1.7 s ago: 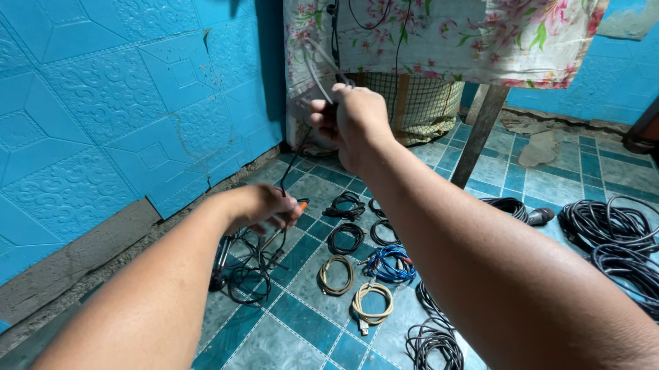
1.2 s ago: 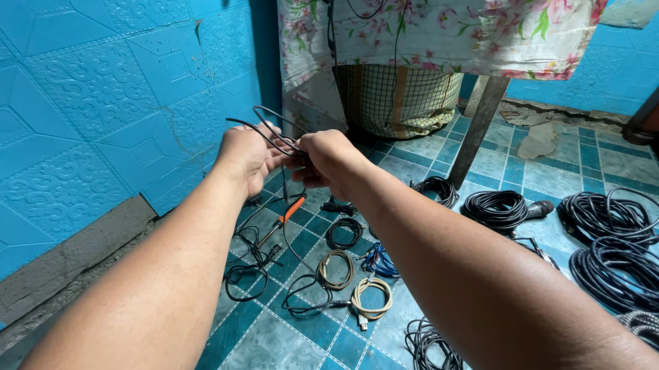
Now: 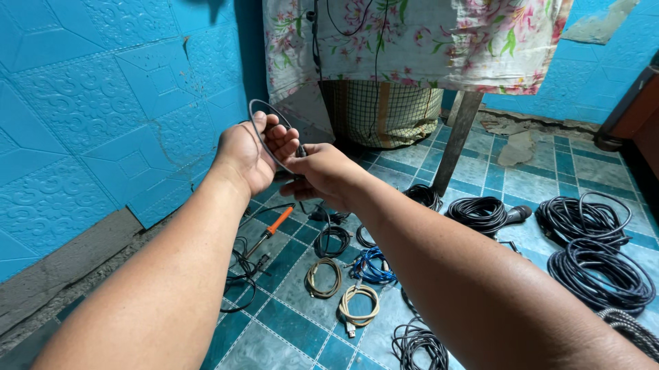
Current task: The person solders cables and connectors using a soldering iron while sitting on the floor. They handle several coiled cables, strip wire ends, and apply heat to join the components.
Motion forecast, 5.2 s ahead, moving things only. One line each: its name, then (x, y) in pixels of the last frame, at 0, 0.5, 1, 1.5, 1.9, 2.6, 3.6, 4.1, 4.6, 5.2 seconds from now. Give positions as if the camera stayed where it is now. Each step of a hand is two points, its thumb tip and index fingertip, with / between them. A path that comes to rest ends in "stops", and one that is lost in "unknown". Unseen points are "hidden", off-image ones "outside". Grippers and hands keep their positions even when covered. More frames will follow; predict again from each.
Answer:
thin black cable with plugs: (280, 159) (312, 119) (323, 109) (353, 159) (321, 163) (283, 193) (256, 230) (298, 157) (331, 137) (338, 120)
left hand: (258, 111)/(274, 120) (274, 140)/(282, 140) (312, 186)/(325, 192) (292, 180)/(291, 166) (282, 174)/(284, 152) (263, 148)/(268, 155) (252, 146)/(262, 152) (305, 127)/(312, 152) (324, 147)/(334, 124) (328, 127)/(339, 142)
right hand: (282, 158)/(278, 163) (325, 119)/(316, 129) (334, 107)/(325, 115) (374, 152)/(371, 155) (335, 164)/(332, 163) (282, 201)/(284, 193) (259, 170)/(251, 158) (303, 133)/(302, 142) (343, 140)/(334, 126) (320, 148)/(323, 141)

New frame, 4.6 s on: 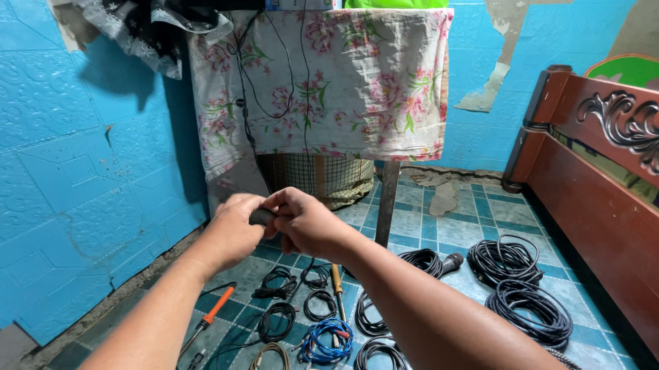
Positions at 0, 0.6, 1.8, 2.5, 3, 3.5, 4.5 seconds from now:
thin black cable with plugs: (266, 218) (272, 201) (217, 238) (261, 194) (234, 263) (228, 243) (254, 254)
left hand: (260, 227)/(269, 203) (262, 209)/(275, 220) (223, 212)/(227, 201) (171, 171)/(198, 173) (229, 210)/(244, 207) (228, 228)/(228, 248) (250, 254)/(262, 247)
right hand: (276, 221)/(267, 209) (256, 231)/(258, 222) (208, 255)/(205, 259) (284, 200)/(282, 206) (256, 264)/(233, 261) (236, 236)/(241, 233) (264, 230)/(263, 240)

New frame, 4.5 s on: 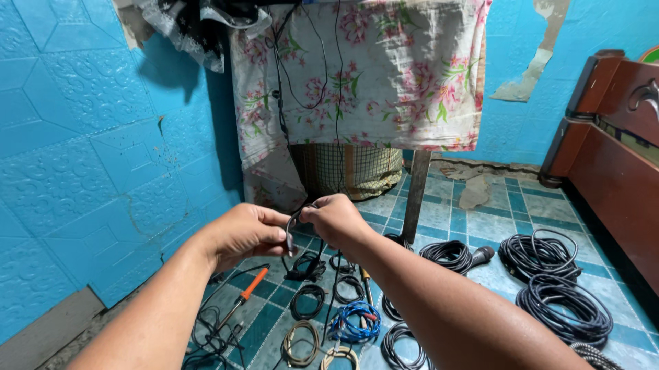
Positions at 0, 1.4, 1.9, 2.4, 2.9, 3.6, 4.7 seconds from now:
thin black cable with plugs: (291, 234) (285, 273) (298, 222) (309, 165) (248, 193) (252, 232) (272, 221)
left hand: (288, 233)/(299, 228) (299, 244)/(300, 256) (288, 216)/(298, 241) (263, 169)/(283, 183) (220, 147)/(224, 136) (276, 196)/(281, 208) (267, 186)/(273, 204)
right hand: (301, 212)/(300, 221) (295, 229)/(300, 233) (315, 227)/(305, 212) (305, 207)/(299, 227) (263, 247)/(276, 257) (263, 223)/(258, 217) (284, 202)/(276, 217)

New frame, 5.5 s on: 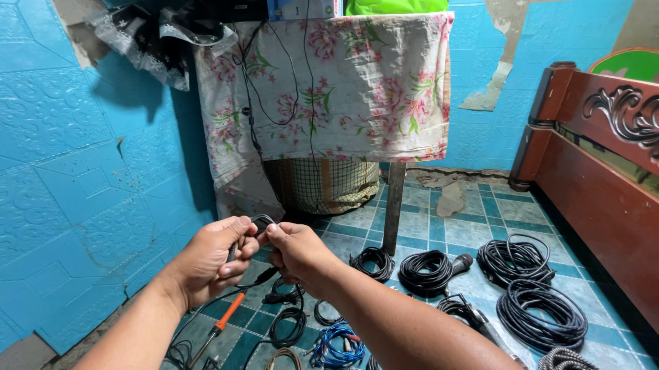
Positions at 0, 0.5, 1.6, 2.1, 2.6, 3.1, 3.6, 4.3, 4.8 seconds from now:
thin black cable with plugs: (257, 234) (261, 250) (274, 254) (263, 264) (258, 288) (225, 211) (187, 223) (265, 260) (269, 254)
left hand: (248, 215)/(255, 231) (247, 230)/(269, 226) (259, 247)/(266, 237) (248, 220)/(258, 249) (260, 253)/(266, 277) (196, 170)/(214, 166) (185, 188)/(181, 163) (263, 222)/(278, 248) (267, 228)/(265, 237)
right hand: (270, 225)/(261, 245) (279, 226)/(273, 248) (285, 229)/(278, 252) (277, 233)/(269, 255) (289, 267)/(277, 256) (248, 243)/(237, 247) (250, 267)/(217, 254) (268, 225)/(263, 222) (276, 219)/(275, 244)

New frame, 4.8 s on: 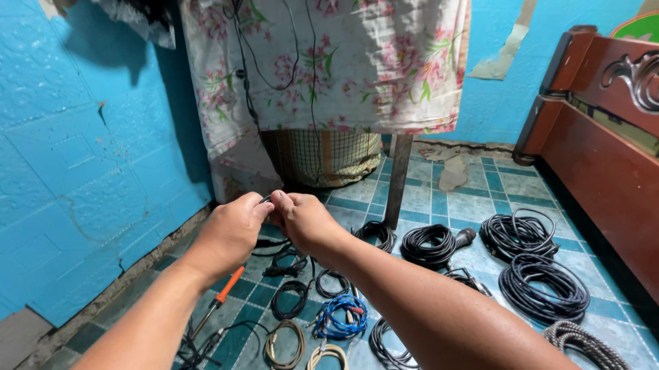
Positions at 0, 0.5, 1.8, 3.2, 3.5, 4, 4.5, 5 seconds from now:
thin black cable with plugs: (270, 231) (265, 246) (245, 238) (134, 216) (150, 237) (147, 260) (145, 246) (164, 231)
left hand: (268, 203)/(265, 213) (252, 223)/(261, 242) (222, 204)/(243, 218) (141, 167)/(165, 190) (129, 189)/(152, 217) (98, 196)/(133, 238) (83, 199)/(123, 225) (117, 200)/(147, 222)
right hand: (276, 194)/(276, 220) (282, 213)/(282, 238) (253, 207)/(236, 218) (157, 194)/(149, 195) (148, 198)/(148, 176) (128, 203)/(153, 222) (148, 212)/(165, 238) (186, 224)/(183, 209)

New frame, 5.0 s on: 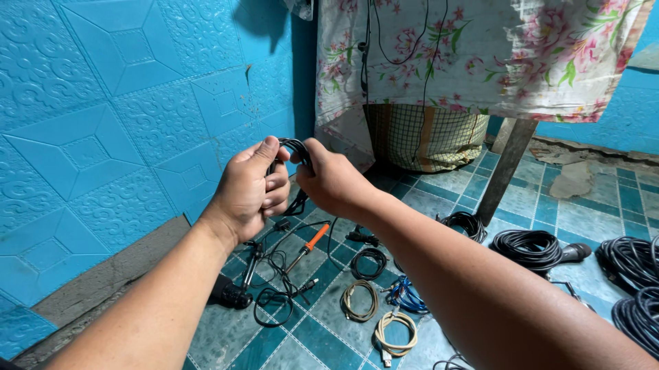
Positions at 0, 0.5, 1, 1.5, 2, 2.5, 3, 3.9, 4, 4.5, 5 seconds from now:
thin black cable with plugs: (290, 170) (281, 184) (275, 204) (257, 151) (226, 169) (289, 198) (297, 193) (297, 190) (302, 200) (306, 194) (301, 179)
left hand: (269, 136)/(283, 158) (260, 142)/(276, 168) (273, 161)/(285, 196) (224, 109)/(254, 117) (228, 145)/(230, 129) (277, 152)/(291, 183) (280, 150)/(289, 177) (276, 154)/(291, 179) (273, 157)/(294, 187) (283, 148)/(290, 172) (265, 137)/(284, 158)
right hand: (304, 169)/(303, 157) (297, 179)/(295, 168) (308, 146)/(301, 142) (291, 158)/(282, 150) (277, 218)/(260, 213) (290, 170)/(292, 149) (300, 148)/(298, 175) (303, 173)/(305, 181) (305, 181)/(308, 188) (335, 177)/(331, 180) (329, 161)/(321, 170)

